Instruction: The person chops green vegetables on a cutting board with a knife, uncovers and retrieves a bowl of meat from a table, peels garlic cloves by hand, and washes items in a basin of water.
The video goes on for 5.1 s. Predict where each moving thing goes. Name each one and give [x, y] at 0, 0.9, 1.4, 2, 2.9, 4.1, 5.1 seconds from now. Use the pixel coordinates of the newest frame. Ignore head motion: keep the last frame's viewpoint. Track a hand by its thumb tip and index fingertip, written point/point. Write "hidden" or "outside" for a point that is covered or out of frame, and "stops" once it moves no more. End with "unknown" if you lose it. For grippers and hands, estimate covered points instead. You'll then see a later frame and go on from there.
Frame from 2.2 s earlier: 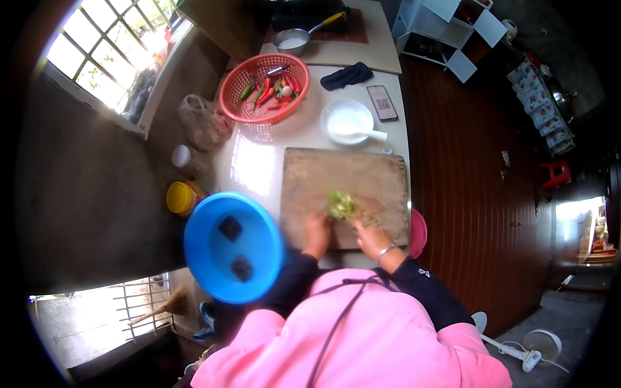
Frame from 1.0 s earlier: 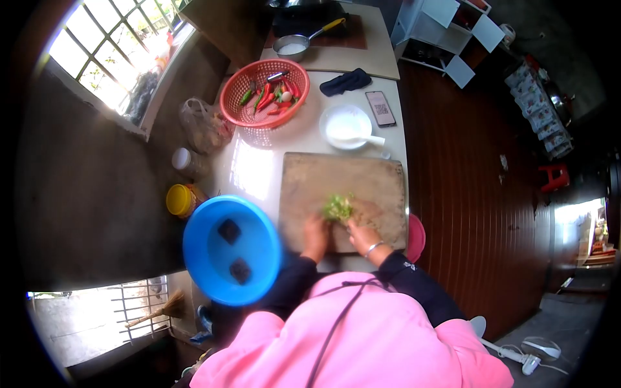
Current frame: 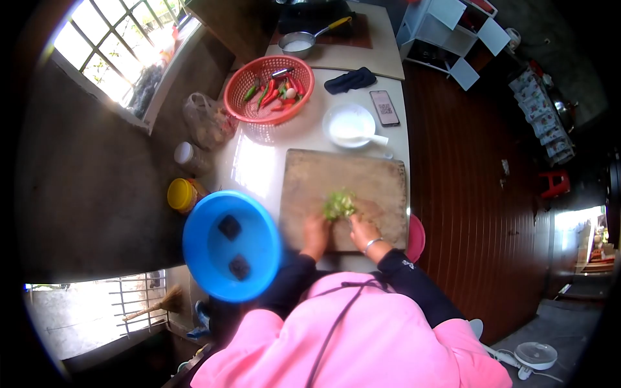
steel cleaver with wooden handle: [346, 210] [349, 207] [348, 209] [343, 219] [344, 219] [343, 216] [336, 229]
right hand: [352, 230]/[354, 220] [357, 221]/[359, 214] [355, 225]/[356, 215] [356, 237]/[356, 229] [360, 238]/[358, 228] [358, 235]/[357, 225] [355, 244]/[354, 238]

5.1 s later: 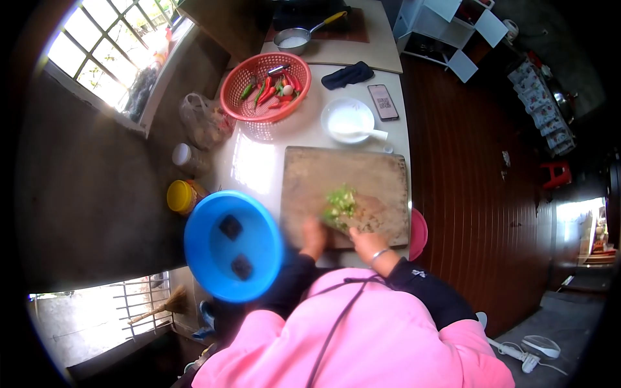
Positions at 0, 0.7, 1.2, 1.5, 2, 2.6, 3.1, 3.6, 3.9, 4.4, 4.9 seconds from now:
steel cleaver with wooden handle: [337, 226] [345, 217] [352, 212] [351, 213] [345, 215] [340, 218] [338, 219] [336, 220] [337, 219] [342, 217] [344, 216]
left hand: [322, 223]/[322, 218] [323, 220]/[324, 216] [321, 216]/[324, 211] [312, 216]/[310, 213] [321, 218]/[317, 217] [321, 216]/[319, 215] stops

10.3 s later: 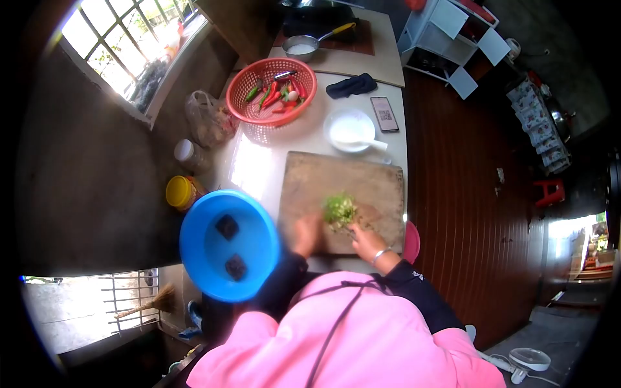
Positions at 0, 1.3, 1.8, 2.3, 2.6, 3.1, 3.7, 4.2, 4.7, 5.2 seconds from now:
steel cleaver with wooden handle: [340, 224] [338, 219] [339, 217] [337, 219] [336, 222] [338, 221] [340, 215] [338, 208] [335, 215] [367, 192]
left hand: [319, 217]/[318, 218] [323, 218]/[323, 216] [324, 219]/[324, 217] [322, 217]/[324, 213] [322, 219]/[322, 217] [324, 218]/[323, 217] [320, 218]/[318, 219] [319, 218]/[318, 217] [318, 218]/[319, 216] [328, 228]/[332, 211]
right hand: [355, 241]/[354, 229] [351, 235]/[352, 226] [350, 230]/[351, 226] [351, 233]/[350, 228] [349, 237]/[348, 232] [351, 238]/[351, 232] [348, 240]/[350, 229] [349, 233]/[349, 223] [349, 236]/[350, 227] [370, 217]/[373, 209]

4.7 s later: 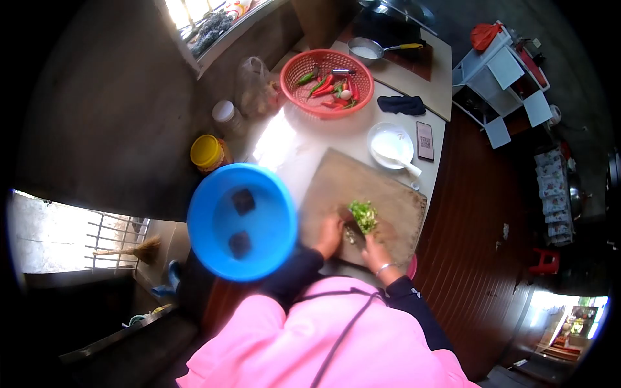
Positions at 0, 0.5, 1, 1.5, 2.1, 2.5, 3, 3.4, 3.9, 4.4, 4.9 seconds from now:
steel cleaver with wooden handle: [352, 222] [390, 210] [371, 208] [368, 215] [365, 220] [365, 220] [365, 220] hidden hidden hidden hidden
left hand: [343, 222]/[344, 220] [348, 235]/[356, 219] [331, 250]/[340, 228] [338, 247]/[351, 234] [415, 330]/[415, 328] [496, 381]/[500, 377] [540, 363]/[540, 363] [552, 347]/[552, 348] [541, 288]/[541, 285] [560, 275]/[560, 273] [565, 268]/[563, 268]
right hand: [366, 248]/[368, 239] [391, 236]/[396, 229] [383, 236]/[385, 226] [385, 259]/[390, 253] [374, 382]/[370, 382] [443, 360]/[445, 358] [454, 368]/[454, 368] [458, 370]/[456, 370] [539, 309]/[539, 307] [517, 329]/[515, 328] [540, 305]/[539, 307]

